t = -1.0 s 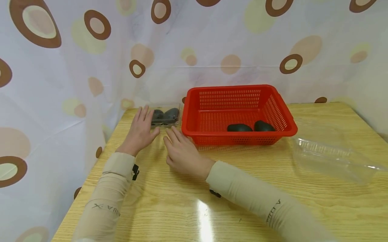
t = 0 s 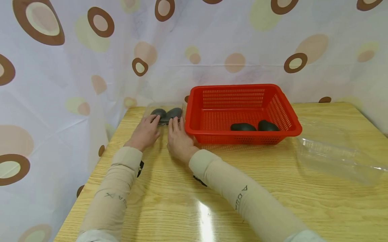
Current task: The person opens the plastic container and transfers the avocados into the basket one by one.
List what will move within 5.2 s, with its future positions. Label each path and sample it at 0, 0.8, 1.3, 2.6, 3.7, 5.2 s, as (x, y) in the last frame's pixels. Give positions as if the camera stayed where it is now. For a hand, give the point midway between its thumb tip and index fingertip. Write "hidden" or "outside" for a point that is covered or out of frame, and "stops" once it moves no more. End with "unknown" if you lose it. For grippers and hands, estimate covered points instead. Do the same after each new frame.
clear plastic clamshell container: (165, 116) (163, 127) (163, 133) (170, 149) (188, 161) (214, 162)
dark green avocado: (174, 114) (172, 127) (172, 133) (181, 151) (201, 161) (226, 162)
dark green avocado: (159, 115) (156, 127) (155, 134) (162, 148) (180, 160) (204, 162)
left hand: (165, 122) (161, 131) (161, 136) (169, 150) (186, 165) (215, 169)
right hand: (175, 133) (174, 144) (174, 150) (182, 166) (206, 177) (234, 176)

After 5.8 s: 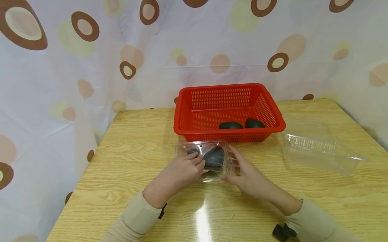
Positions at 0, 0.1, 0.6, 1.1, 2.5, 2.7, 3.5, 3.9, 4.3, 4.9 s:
dark green avocado: (214, 159) (214, 159) (214, 159) (214, 159) (214, 159) (218, 169) (218, 173) (218, 175) (217, 175) (215, 175)
dark green avocado: (193, 157) (193, 157) (193, 157) (193, 157) (193, 157) (195, 170) (197, 175) stops
left hand: (209, 165) (208, 165) (209, 165) (206, 162) (203, 156) (204, 162) (204, 173) (204, 175) (202, 175) (200, 176)
right hand: (226, 158) (226, 157) (224, 157) (226, 158) (227, 166) (228, 169) (225, 170) (214, 173) (216, 172) (210, 174)

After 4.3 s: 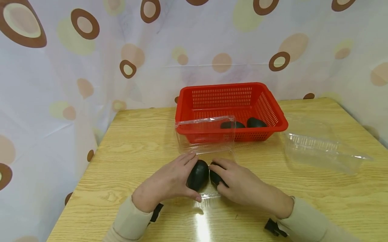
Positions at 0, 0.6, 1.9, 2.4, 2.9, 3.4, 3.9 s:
dark green avocado: (219, 175) (217, 175) (221, 172) (225, 170) (231, 166) (244, 153) (250, 137)
right hand: (218, 172) (212, 174) (218, 167) (220, 164) (226, 160) (237, 148) (244, 134)

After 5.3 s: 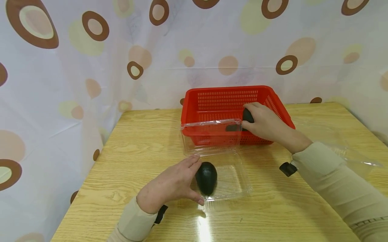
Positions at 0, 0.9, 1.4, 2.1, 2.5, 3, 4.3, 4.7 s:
dark green avocado: (249, 116) (249, 120) (248, 122) (244, 125) stops
right hand: (245, 115) (244, 120) (243, 119) (252, 118) (255, 119) (247, 132) (211, 175) (212, 174)

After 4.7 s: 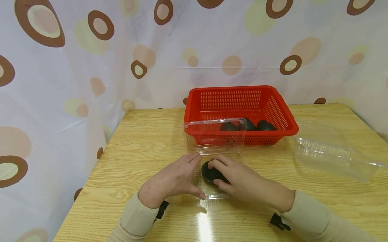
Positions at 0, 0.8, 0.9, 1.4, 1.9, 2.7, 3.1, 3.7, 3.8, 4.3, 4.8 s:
dark green avocado: (213, 173) (223, 176) (224, 176) (222, 176) (220, 174) (223, 173) (228, 171) (236, 168) (239, 167) (253, 154) (259, 138)
right hand: (215, 173) (218, 176) (218, 178) (216, 178) (219, 175) (217, 172) (221, 169) (229, 166) (231, 165) (245, 153) (251, 138)

